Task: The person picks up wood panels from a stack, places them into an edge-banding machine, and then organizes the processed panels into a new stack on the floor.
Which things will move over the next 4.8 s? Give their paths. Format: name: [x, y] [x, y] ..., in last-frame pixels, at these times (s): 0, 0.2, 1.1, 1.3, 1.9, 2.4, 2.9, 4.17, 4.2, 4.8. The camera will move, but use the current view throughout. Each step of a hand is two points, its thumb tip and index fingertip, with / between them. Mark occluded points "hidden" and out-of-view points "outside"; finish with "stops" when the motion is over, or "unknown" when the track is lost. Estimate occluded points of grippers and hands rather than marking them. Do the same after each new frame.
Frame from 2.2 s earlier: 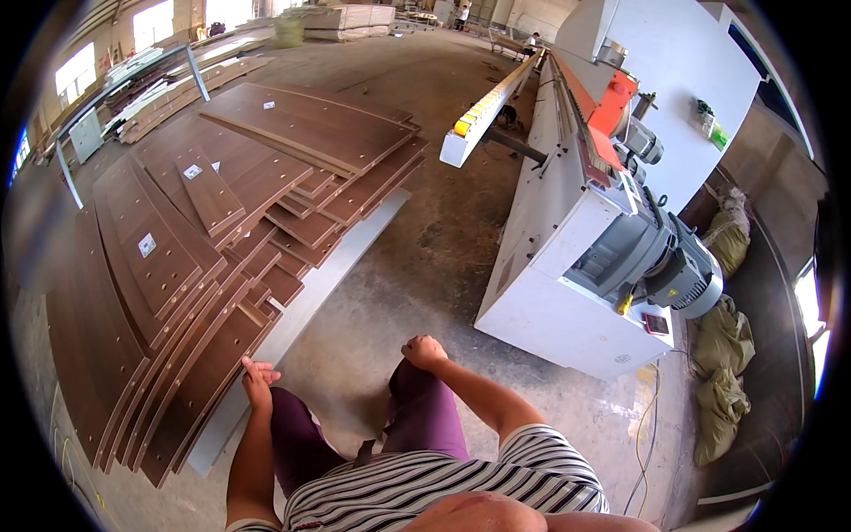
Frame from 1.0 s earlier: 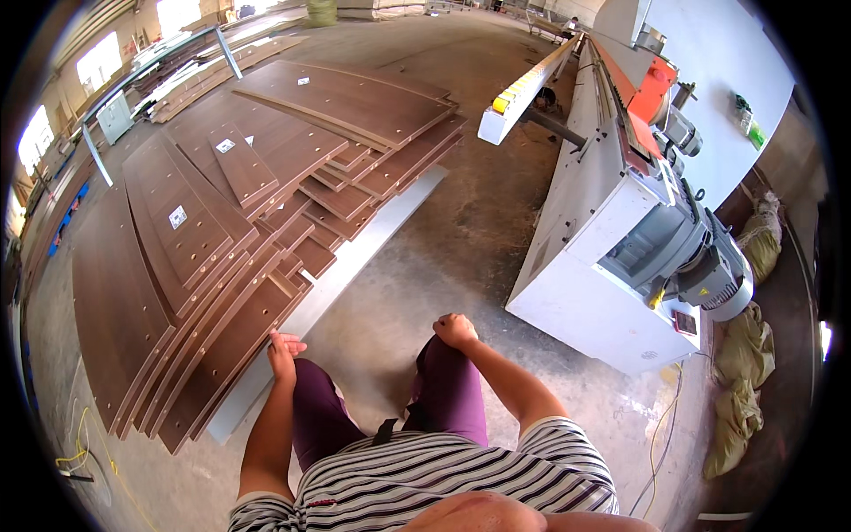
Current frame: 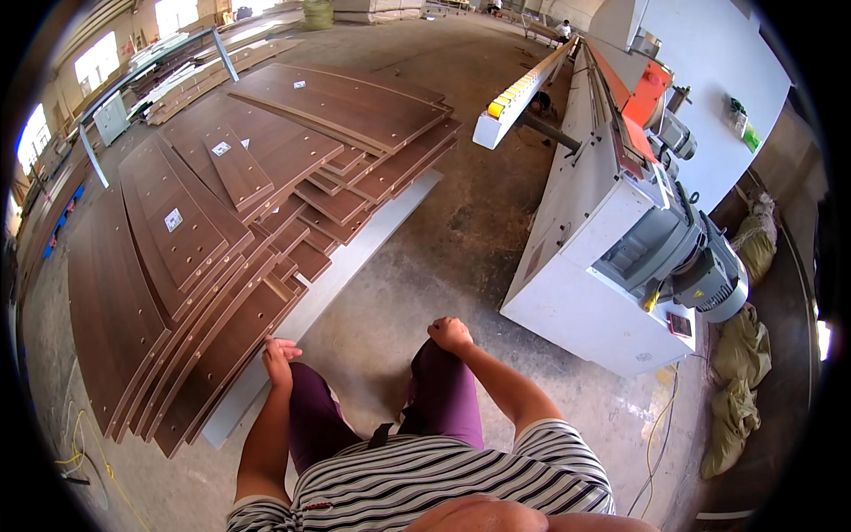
small narrow brown panel: hidden hidden hidden hidden [609, 133] [605, 156] [354, 184] [233, 172] stops
left hand: [267, 335]/[291, 344] [265, 337]/[290, 344] [268, 334]/[291, 344] [279, 332]/[296, 345] [288, 334]/[299, 346] [293, 336]/[303, 349] [297, 334]/[307, 347] [283, 341]/[290, 340] [277, 339]/[292, 344] [267, 331]/[288, 342]
right hand: [432, 328]/[434, 329] [432, 328]/[435, 329] [431, 328]/[433, 329] [431, 324]/[433, 323] [636, 159]/[659, 160] [622, 189]/[649, 184] [406, 221]/[428, 192] [346, 267]/[353, 252] [368, 281]/[374, 267] [428, 330]/[432, 327]

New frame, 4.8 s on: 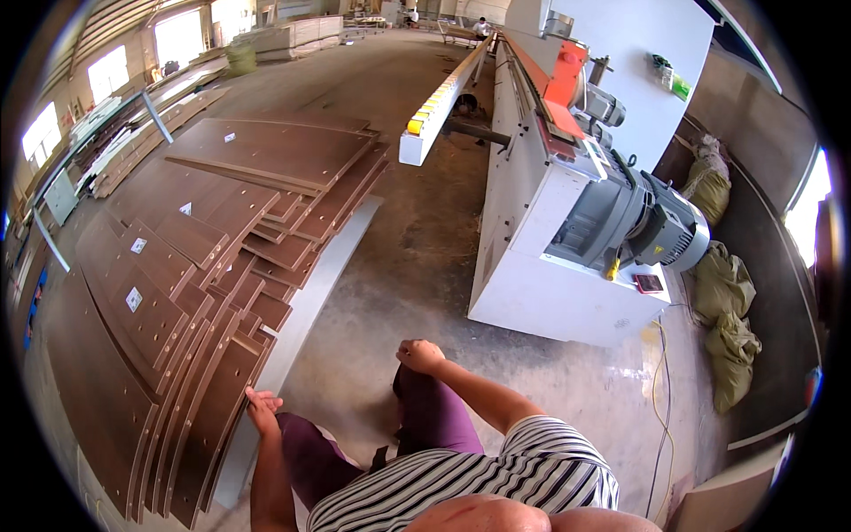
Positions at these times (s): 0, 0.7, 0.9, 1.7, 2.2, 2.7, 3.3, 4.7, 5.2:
small narrow brown panel: hidden [551, 132] [548, 130] [271, 249] [208, 241] stops
right hand: [399, 351]/[403, 348] [562, 145]/[585, 135] [557, 146]/[586, 140] [302, 280]/[313, 248] [218, 268]/[225, 235] [380, 339]/[379, 324] [405, 360]/[411, 354] stops

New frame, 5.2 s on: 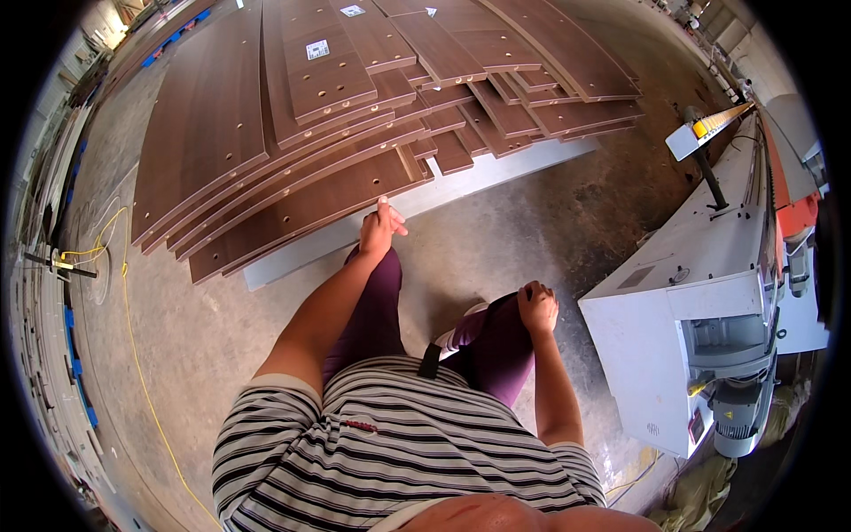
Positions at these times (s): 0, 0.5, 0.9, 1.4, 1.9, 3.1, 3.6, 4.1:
left hand: [384, 199]/[401, 223] [384, 198]/[405, 223] [386, 201]/[408, 222] [499, 311]/[518, 330] outside unknown

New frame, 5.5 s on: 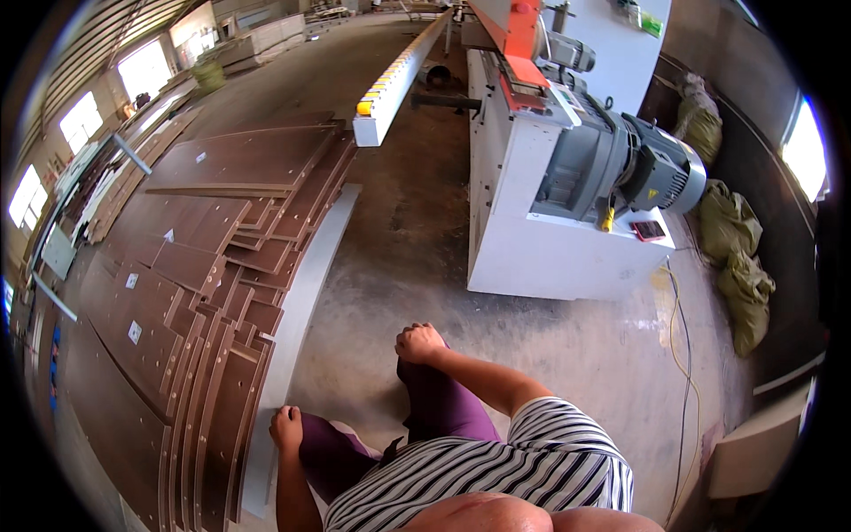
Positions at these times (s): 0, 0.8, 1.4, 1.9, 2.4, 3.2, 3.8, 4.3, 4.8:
long brown panel with two holes: hidden [485, 51] [485, 51] [485, 51] [512, 101] [528, 163] [300, 306] [155, 466] [110, 436]
left hand: [295, 408]/[292, 410] [295, 407]/[291, 410] [293, 407]/[290, 409] [292, 406]/[289, 408] [345, 344]/[353, 346] [486, 233]/[496, 204] [280, 479]/[251, 396] outside [150, 524]/[142, 508]
right hand: [399, 347]/[404, 346] [394, 343]/[405, 343] [395, 339]/[403, 341] [433, 281]/[422, 292] [592, 140]/[562, 133] [613, 175]/[579, 167] [424, 280]/[356, 250] [181, 419]/[171, 424] [216, 419]/[212, 441]

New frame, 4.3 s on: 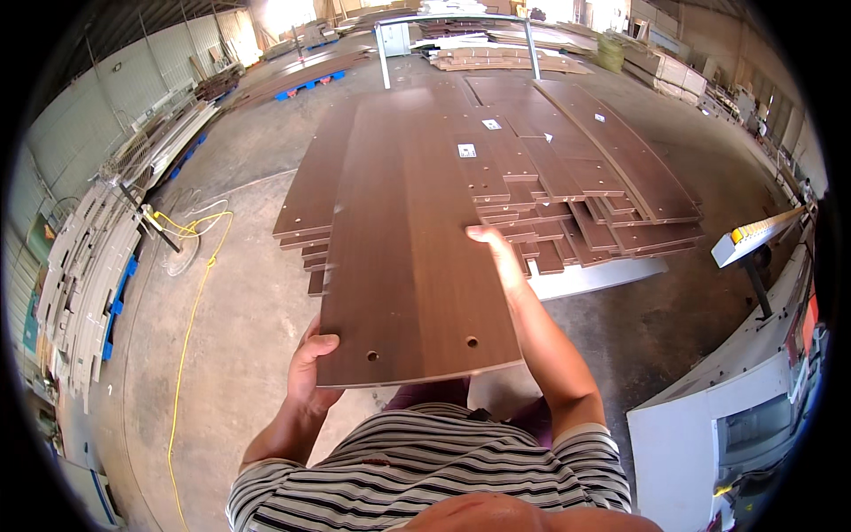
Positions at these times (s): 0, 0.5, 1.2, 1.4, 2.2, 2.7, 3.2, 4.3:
long brown panel with two holes: [406, 219] [362, 161] [400, 159] [400, 159] [376, 149] stops
long grooved brown panel with label: hidden hidden hidden hidden hidden hidden [804, 284] [784, 336]
left hand: [335, 339]/[351, 300] [294, 220]/[303, 208] [370, 226]/[363, 206] [371, 227]/[363, 208] [382, 221]/[375, 201] [379, 221]/[374, 202] [370, 219]/[366, 201] [562, 275]/[571, 268]
right hand: [475, 233]/[448, 223] [493, 265]/[462, 267] [593, 366]/[594, 363] [584, 383]/[589, 383] [590, 386]/[591, 386] [588, 386]/[590, 385] [587, 384]/[586, 384] [783, 417]/[784, 394]

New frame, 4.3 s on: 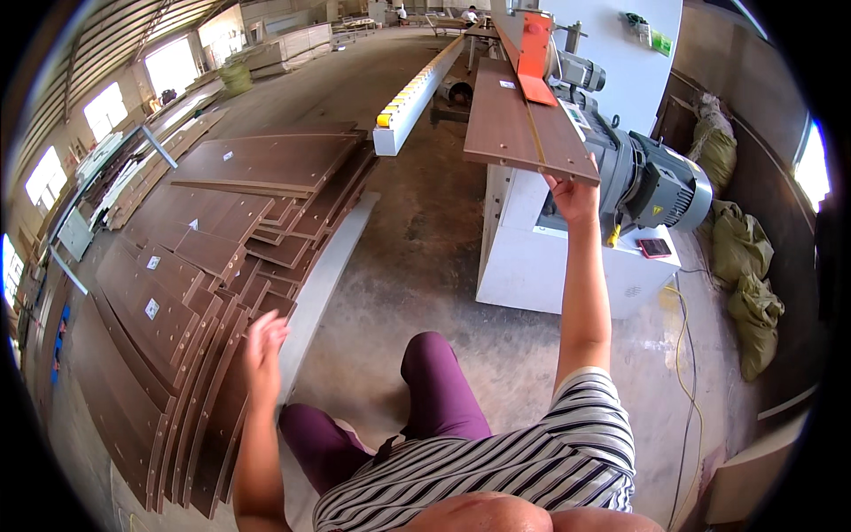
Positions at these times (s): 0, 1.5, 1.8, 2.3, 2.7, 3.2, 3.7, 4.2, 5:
long grooved brown panel with label: [516, 120] [226, 334] [168, 414] [111, 397] stops
left hand: [269, 332]/[274, 316] [278, 505]/[210, 456] outside/[213, 497] [129, 478]/[123, 471] [160, 426]/[139, 411] [158, 438]/[135, 425] [159, 427]/[139, 415] [160, 434]/[148, 417] [159, 434]/[147, 424]
right hand: [586, 157]/[563, 148] [287, 282]/[246, 285] [196, 361]/[185, 382] [241, 380]/[233, 389] [316, 370]/[308, 374] [349, 363]/[342, 368] [337, 368]/[331, 373] [363, 360]/[360, 367] [379, 367]/[375, 373]

